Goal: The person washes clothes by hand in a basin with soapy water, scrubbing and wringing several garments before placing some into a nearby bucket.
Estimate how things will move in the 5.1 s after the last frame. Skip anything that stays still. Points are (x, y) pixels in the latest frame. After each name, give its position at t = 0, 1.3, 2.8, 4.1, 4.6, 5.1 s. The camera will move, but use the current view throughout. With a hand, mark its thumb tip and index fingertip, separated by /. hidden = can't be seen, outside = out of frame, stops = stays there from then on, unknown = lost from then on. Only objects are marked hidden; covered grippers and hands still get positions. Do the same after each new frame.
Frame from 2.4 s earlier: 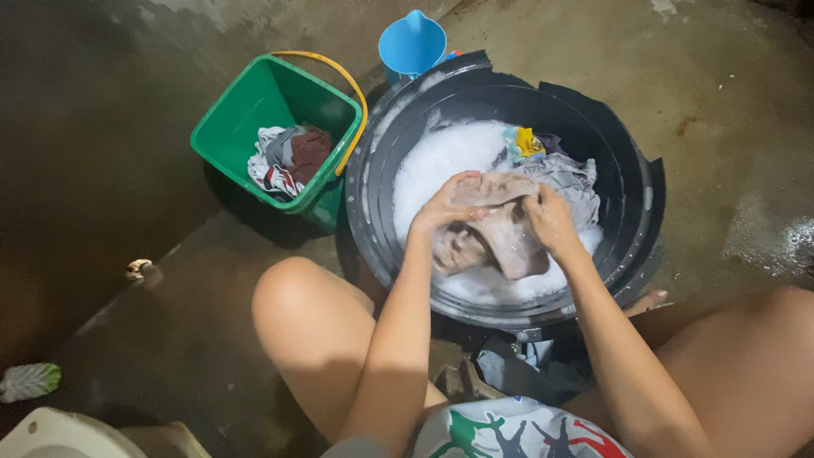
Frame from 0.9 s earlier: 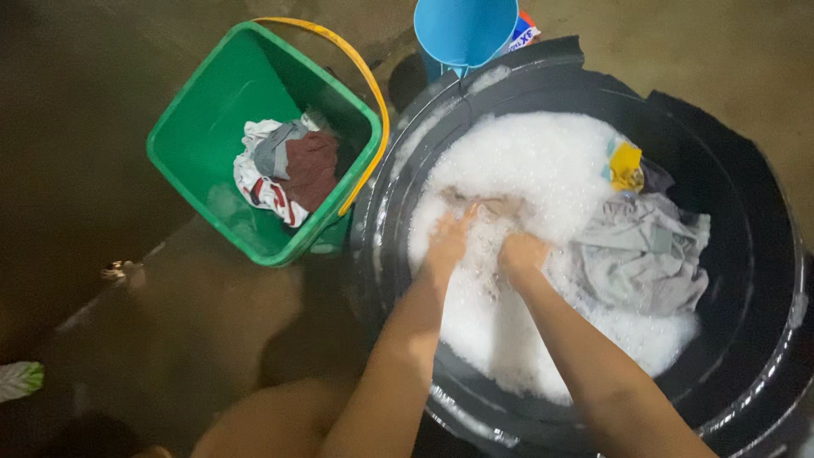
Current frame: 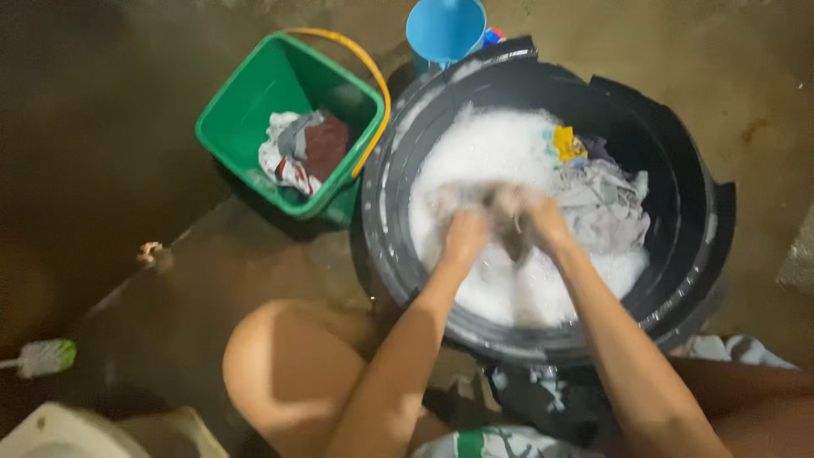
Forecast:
beige garment: (490, 214) (557, 219) (568, 238) (519, 264) (546, 259) (544, 261)
left hand: (483, 222)/(481, 223) (541, 190)/(536, 191) (566, 188)/(567, 194) (522, 227)/(523, 161) (613, 263)/(617, 232) (543, 192)/(550, 192)
right hand: (518, 197)/(509, 202) (540, 251)/(574, 225) (647, 200)/(591, 202) (540, 236)/(531, 230) (617, 218)/(595, 212) (566, 261)/(576, 231)

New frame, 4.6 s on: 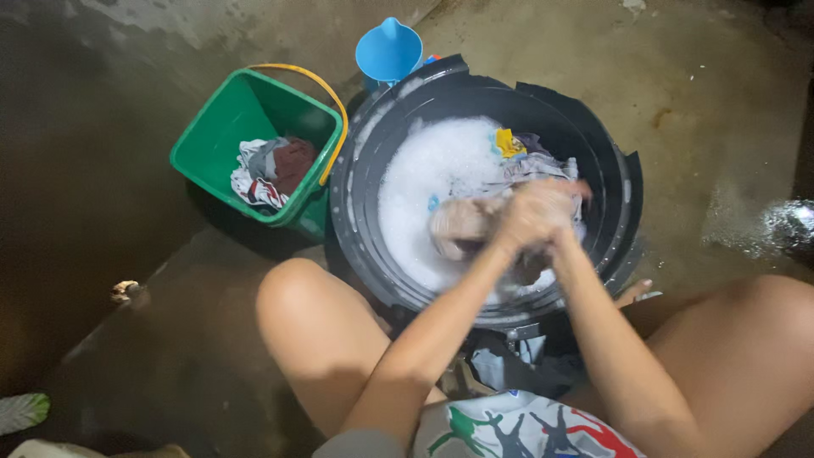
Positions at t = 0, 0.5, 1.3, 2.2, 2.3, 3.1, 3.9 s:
beige garment: (502, 226) (500, 226) (498, 219) (450, 223) (444, 222) (438, 216) (455, 220)
left hand: (554, 217)/(552, 191) (487, 165)/(493, 165) (478, 180)/(473, 183) (446, 235)/(442, 204) (450, 273)/(458, 226) (438, 256)/(433, 233) (453, 193)/(455, 199)
right hand: (551, 183)/(536, 183) (518, 225)/(523, 201) (537, 182)/(502, 183) (476, 281)/(465, 230) (481, 288)/(463, 239) (459, 272)/(457, 252) (486, 254)/(494, 187)

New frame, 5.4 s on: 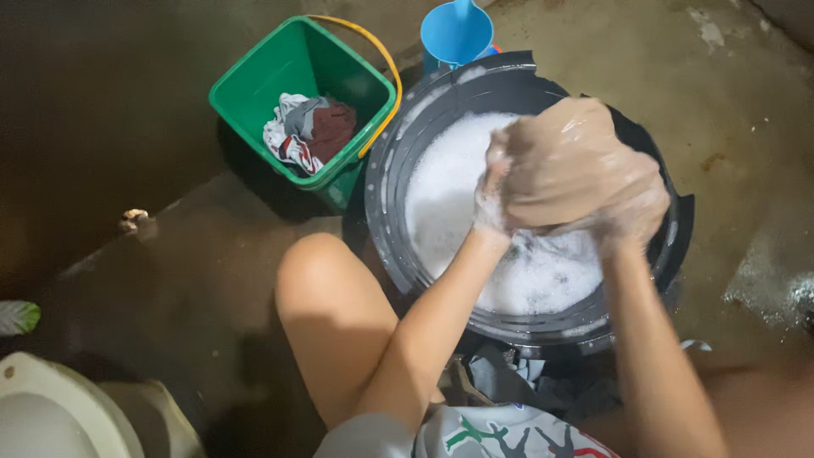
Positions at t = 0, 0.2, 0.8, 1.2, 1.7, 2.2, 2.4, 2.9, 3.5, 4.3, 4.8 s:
beige garment: (570, 165) (585, 169) (576, 218) (453, 111) (318, 127) stops
dark purple garment: (580, 163) (580, 163) (580, 163) (580, 163) (580, 163) (580, 163) (580, 163) (580, 163) (541, 227) (556, 221) (555, 234)
yellow and blue patterned garment: (562, 156) (562, 156) (562, 156) (562, 156) (562, 156) (562, 156) (562, 156) (562, 156) (562, 156) (562, 156) (526, 190)
left hand: (497, 165)/(512, 138) (554, 159)/(555, 142) (596, 232)/(612, 205) (421, 93)/(413, 92) (404, 98)/(394, 89) (494, 183)/(510, 171) (477, 207)/(490, 194) (487, 233)/(489, 225) (528, 202)/(522, 204) (585, 233)/(589, 238) (509, 200)/(509, 205)
right hand: (619, 158)/(619, 148) (610, 150)/(598, 140) (559, 185)/(542, 187) (513, 110)/(490, 120) (462, 142)/(452, 145) (529, 209)/(525, 191) (500, 236)/(502, 209) (479, 273)/(481, 269) (566, 217)/(546, 216) (583, 225)/(563, 222) (582, 216)/(559, 213)

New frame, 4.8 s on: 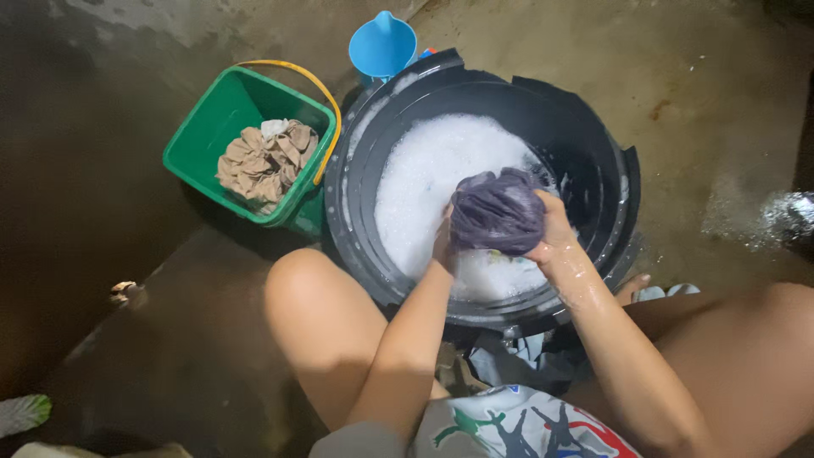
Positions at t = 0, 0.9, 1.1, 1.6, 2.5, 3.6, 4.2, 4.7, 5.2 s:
dark purple garment: (496, 214) (489, 181) (489, 165) (516, 153) stops
yellow and blue patterned garment: (482, 179) (449, 230) (433, 212) (476, 205) (515, 195) (435, 166) stops
light gray garment: (542, 189) (542, 189) (542, 189) (542, 189) (542, 189) (457, 236) (500, 225) (483, 215) (498, 189)
left hand: (467, 190)/(469, 195) (410, 175)/(409, 185) (416, 189)/(400, 190) (454, 182)/(454, 180) (449, 189)/(460, 196) (444, 203)/(437, 207) (508, 217)/(490, 201) (439, 196)/(429, 197) (485, 169)/(491, 148)
right hand: (530, 192)/(509, 193) (530, 170)/(511, 171) (551, 157)/(537, 140) (491, 214)/(488, 192) (579, 175)/(565, 165) (474, 216)/(469, 208) (506, 216)/(499, 210) (511, 216)/(531, 200) (516, 202)/(511, 190)

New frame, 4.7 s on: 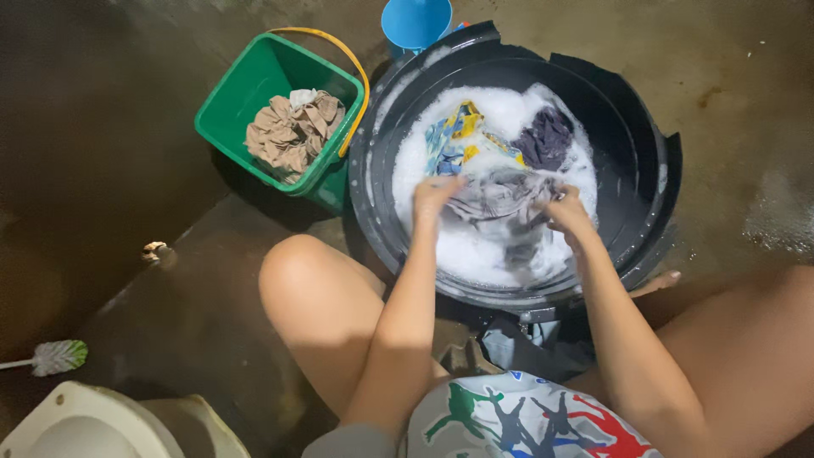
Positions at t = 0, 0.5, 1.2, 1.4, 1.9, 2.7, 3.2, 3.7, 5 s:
light gray garment: (504, 201) (521, 175) (545, 190) (562, 191) (622, 179) (716, 225) stops
lavender-gray garment: hidden hidden hidden hidden (546, 210) (546, 210) (546, 210) (519, 238) (553, 150)
left hand: (459, 180)/(450, 181) (507, 153)/(515, 131) (492, 172)/(511, 170) (503, 170)/(520, 172) (596, 181)/(598, 178) (690, 225)/(714, 185) (541, 212)/(550, 193) (508, 267)/(500, 234) (499, 271)/(483, 256)
right hand: (533, 203)/(556, 187) (540, 189)/(535, 177) (574, 162)/(561, 149) (598, 165)/(579, 157) (693, 185)/(650, 164) (713, 209)/(742, 186) (560, 216)/(563, 190) (527, 236)/(518, 238) (522, 237)/(521, 241)

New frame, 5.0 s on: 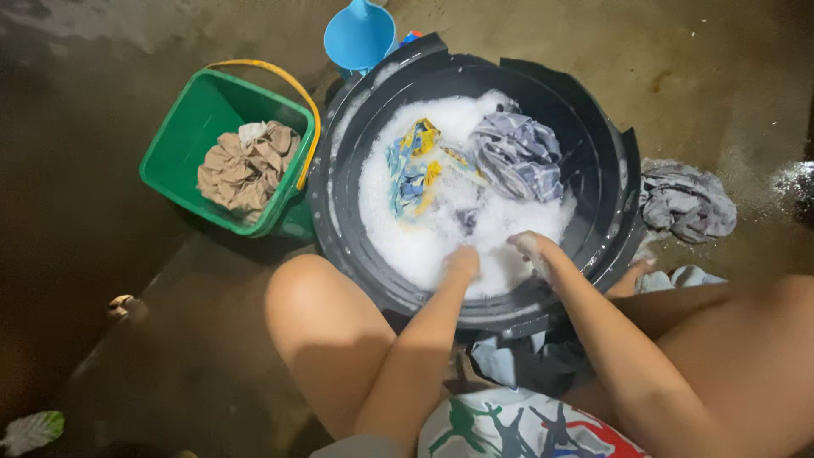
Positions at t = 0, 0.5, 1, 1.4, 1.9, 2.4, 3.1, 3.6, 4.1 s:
black and gray garment: hidden (511, 227) (555, 183) (531, 210) (495, 210) (480, 208) (488, 211) (482, 242) (486, 231)
left hand: (489, 272)/(471, 259) (562, 205)/(554, 188) (497, 193)/(503, 196) (573, 197)/(554, 186) (449, 172)/(457, 176) (480, 187)/(465, 148) (501, 187)/(495, 160) (486, 172)/(491, 179) (489, 218)/(481, 212)
right hand: (506, 235)/(506, 239) (535, 189)/(516, 180) (558, 168)/(547, 151) (522, 214)/(519, 186) (516, 190)/(526, 162) (515, 185)/(513, 185) (518, 187)/(512, 200) (498, 222)/(495, 215) (518, 197)/(516, 202)

